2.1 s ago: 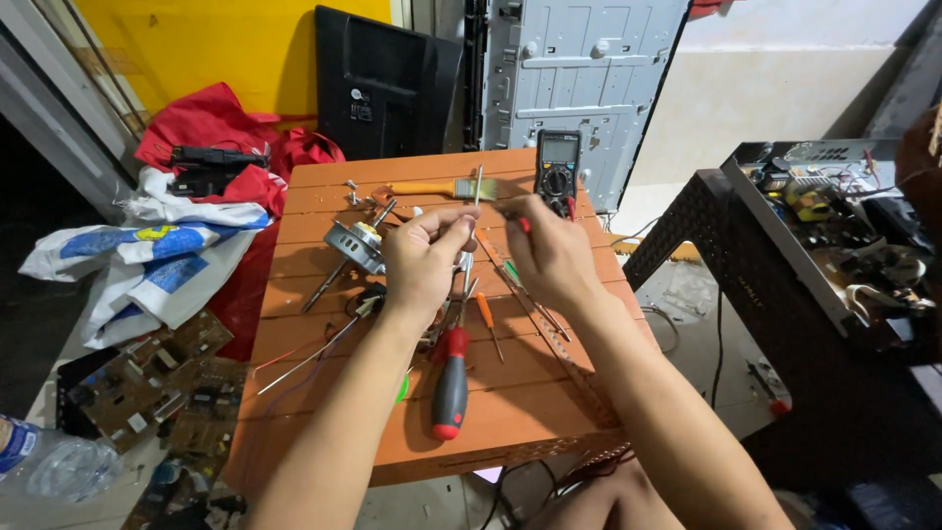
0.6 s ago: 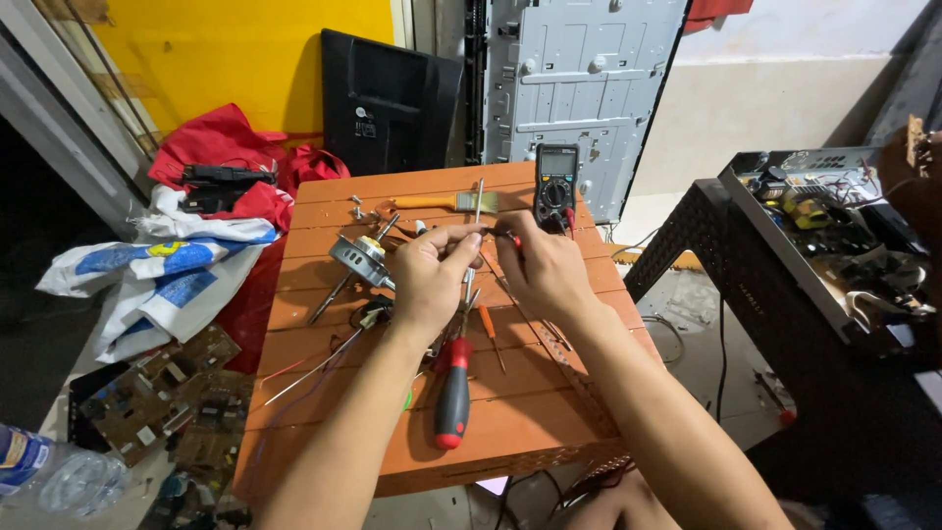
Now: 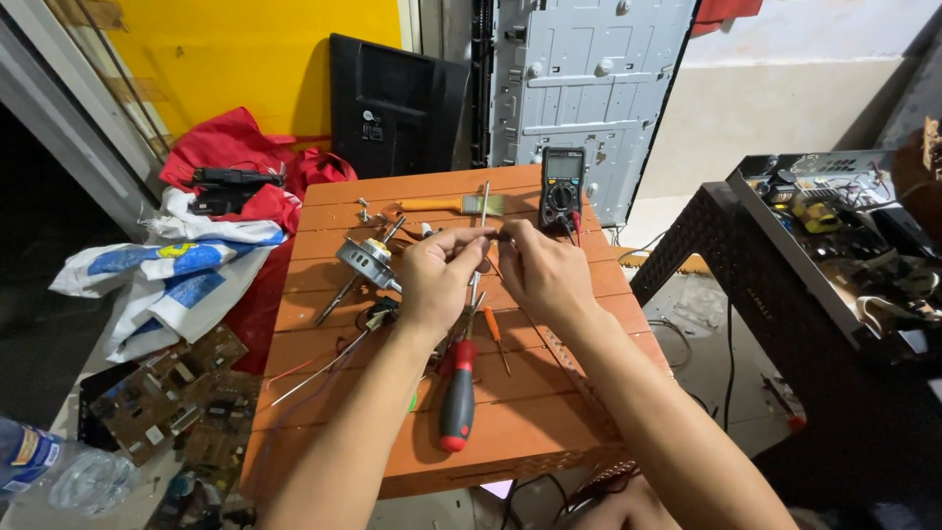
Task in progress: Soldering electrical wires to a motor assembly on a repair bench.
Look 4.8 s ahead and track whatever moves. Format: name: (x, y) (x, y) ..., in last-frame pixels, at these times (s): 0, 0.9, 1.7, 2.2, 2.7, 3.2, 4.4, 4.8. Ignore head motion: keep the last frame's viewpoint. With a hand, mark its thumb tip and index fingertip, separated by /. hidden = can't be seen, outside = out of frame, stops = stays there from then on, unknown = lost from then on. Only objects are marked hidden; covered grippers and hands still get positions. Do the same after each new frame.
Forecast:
red-handled cutting pliers: (514, 243) (537, 250) (557, 247) (556, 268) (582, 457) (562, 430) (586, 485) (590, 484)
small component with thin wire leads: (490, 236) (496, 239) hidden hidden (528, 463) hidden (506, 464) (506, 464)
left hand: (487, 245)/(498, 233) (491, 251)/(501, 243) (492, 249)/(498, 242) (509, 458)/(509, 449) (525, 480)/(524, 469) (518, 477)/(513, 477) (509, 488)/(501, 477) (505, 494)/(504, 472)
right hand: (507, 244)/(503, 233) (508, 246)/(509, 234) (547, 226)/(544, 218) (575, 197)/(564, 200) (559, 468)/(544, 453) (548, 439)/(549, 430) (526, 468)/(528, 451) (526, 464)/(533, 454)

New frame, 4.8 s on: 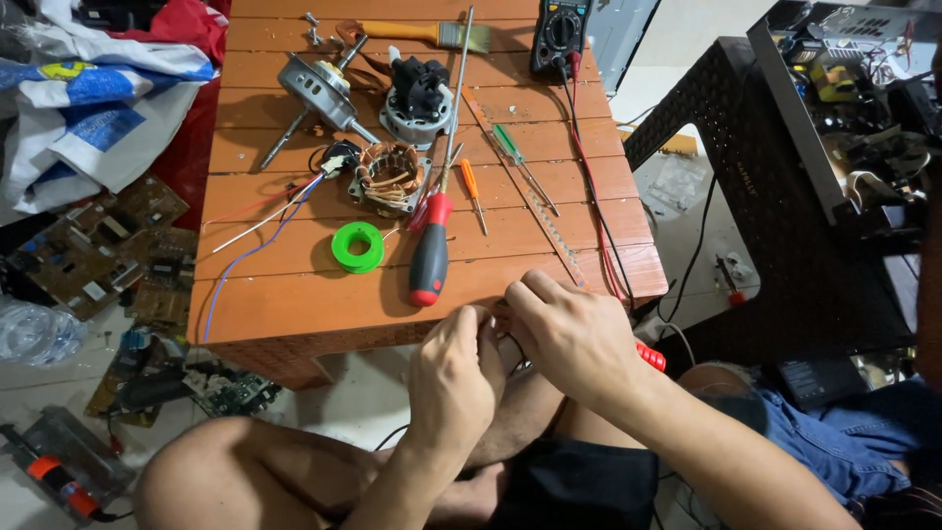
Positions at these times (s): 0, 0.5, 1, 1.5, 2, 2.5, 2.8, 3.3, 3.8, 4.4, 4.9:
small component with thin wire leads: (492, 312) (493, 311) (494, 311) hidden hidden hidden hidden hidden (498, 316) (483, 331) hidden
left hand: (489, 338)/(489, 318) (487, 332)/(485, 327) (496, 331)/(491, 328) (496, 331)/(498, 327) (487, 334)/(483, 330) (497, 329)/(494, 326) (496, 328)/(493, 326) (497, 330)/(495, 326) (493, 334)/(495, 329) (477, 353)/(478, 350) (498, 327)/(495, 324)
right hand: (512, 311)/(521, 302) (539, 299)/(533, 282) (520, 315)/(517, 297) (523, 305)/(524, 290) (534, 301)/(529, 284) (516, 306)/(515, 293) (519, 305)/(520, 295) (515, 313)/(518, 298) (521, 312)/(524, 298) (524, 308)/(526, 298) (520, 313)/(519, 295)

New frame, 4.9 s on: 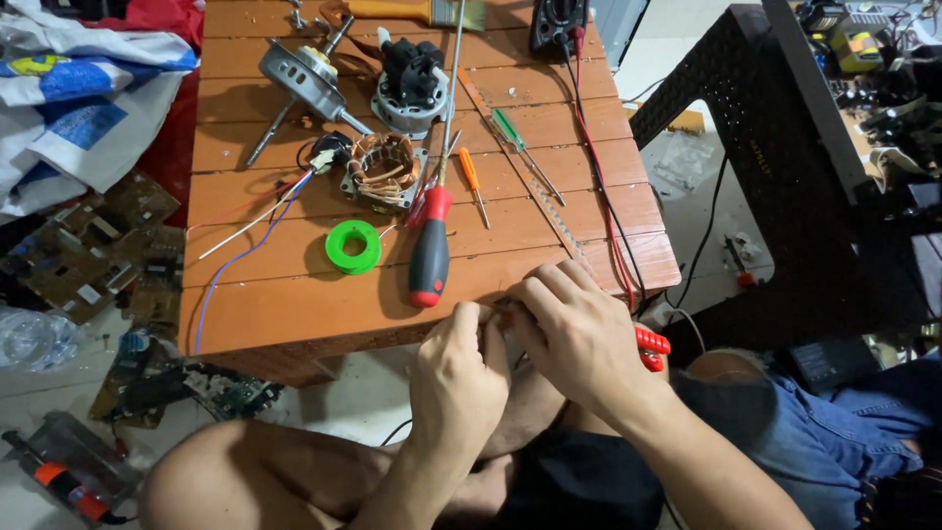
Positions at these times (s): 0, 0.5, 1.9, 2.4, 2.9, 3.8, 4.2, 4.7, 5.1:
red-handled cutting pliers: (592, 325) (593, 326) (594, 329) (587, 330) (616, 313) (599, 325) (595, 323) (594, 325) (595, 311)
small component with thin wire leads: hidden hidden (499, 300) (491, 313) (483, 327) (497, 319) (497, 317) hidden hidden
left hand: (493, 328)/(490, 325) (490, 332)/(489, 328) (493, 339)/(489, 324) (486, 345)/(487, 317) (473, 351)/(475, 338) (487, 332)/(500, 329) (488, 334)/(497, 328) (489, 333)/(500, 329) (507, 362)/(514, 359)
right hand: (515, 314)/(514, 295) (514, 309)/(516, 293) (517, 315)/(513, 297) (508, 314)/(509, 297) (539, 283)/(536, 270) (542, 311)/(533, 296) (520, 319)/(513, 301) (513, 315)/(515, 299) (543, 298)/(541, 280)

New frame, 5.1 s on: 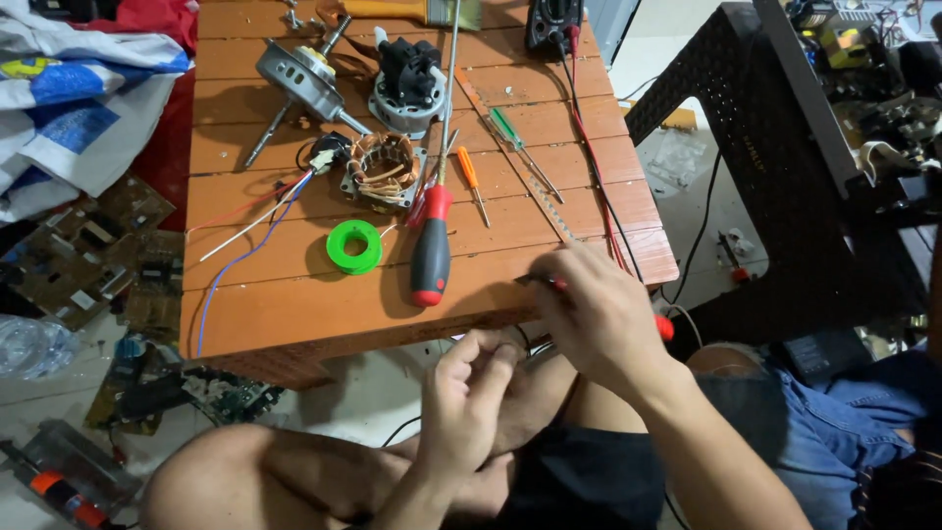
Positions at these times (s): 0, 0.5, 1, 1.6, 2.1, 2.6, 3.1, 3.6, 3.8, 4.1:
red-handled cutting pliers: (593, 302) (590, 344) (599, 342) (536, 476) (574, 321) (560, 312) (555, 311) (552, 314) stops
left hand: (507, 354)/(513, 352) (498, 333)/(498, 334) (498, 325)/(499, 320) (490, 325)/(490, 319) (500, 323)/(513, 325) (497, 320)/(508, 318) (500, 324)/(503, 323) (501, 328)/(503, 327) stops
right hand: (541, 290)/(539, 272) (532, 320)/(542, 298) (564, 278)/(566, 283) (521, 498)/(513, 463) (583, 341)/(569, 290) (571, 334)/(547, 279) (567, 328)/(550, 280) (570, 331)/(548, 279) stops

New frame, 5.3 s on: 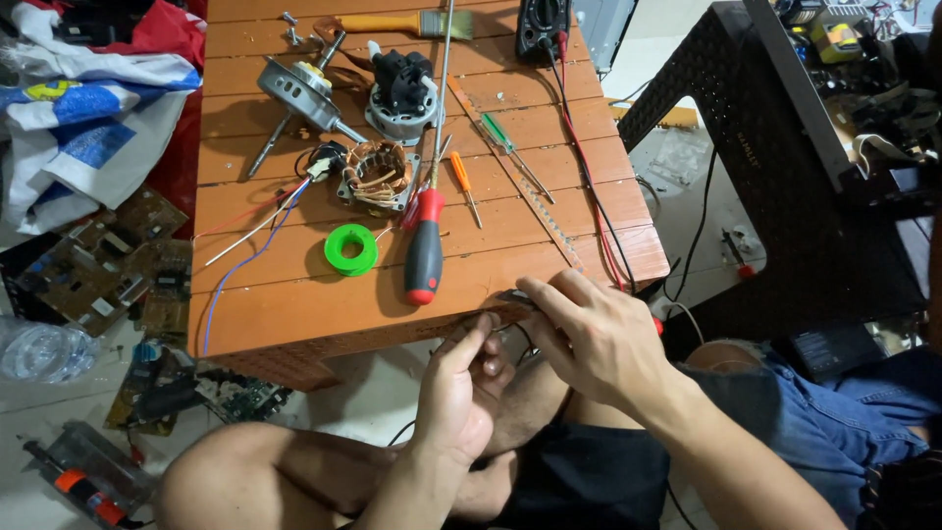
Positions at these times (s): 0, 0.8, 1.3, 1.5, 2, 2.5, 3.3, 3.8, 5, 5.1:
left hand: (479, 321)/(492, 320) (482, 325)/(490, 324) (484, 330)/(490, 325) (479, 325)/(496, 319) (482, 323)/(487, 321) (490, 341)/(488, 331) (480, 325)/(488, 319) (485, 331)/(482, 322) (477, 326)/(473, 319) (478, 326)/(474, 318)
right hand: (539, 319)/(523, 277) (516, 302)/(510, 276) (516, 303)/(509, 278) (515, 302)/(511, 277) (517, 300)/(512, 280) (517, 297)/(515, 281) (512, 309)/(499, 283) (511, 297)/(501, 273) (507, 307)/(498, 279) (506, 307)/(498, 279)

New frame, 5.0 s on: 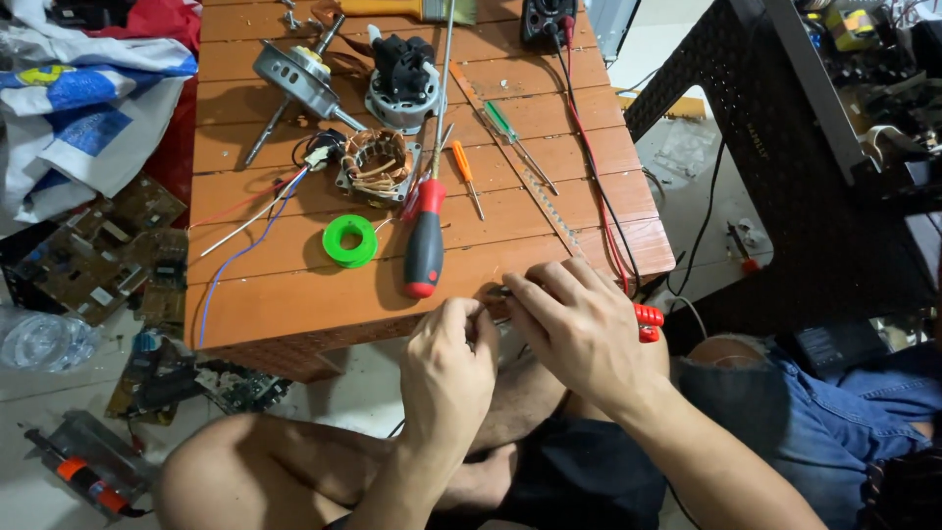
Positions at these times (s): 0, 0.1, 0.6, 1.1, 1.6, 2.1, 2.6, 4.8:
red-handled cutting pliers: (584, 309) (586, 310) (592, 308) (592, 306) (581, 311) (582, 309) (584, 307) (530, 145)
small component with thin wire leads: (484, 291) (487, 288) (479, 297) (481, 331) (482, 281) hidden hidden hidden
orange and black soldering iron: (82, 478) (82, 478) (82, 478) (82, 478) (82, 478) (82, 478) (82, 478) (54, 482)
left hand: (483, 320)/(479, 312) (484, 320)/(479, 312) (481, 330)/(479, 313) (466, 347)/(467, 335) (480, 320)/(478, 306) (472, 333)/(474, 296) (460, 370)/(464, 345) (83, 491)/(95, 490)

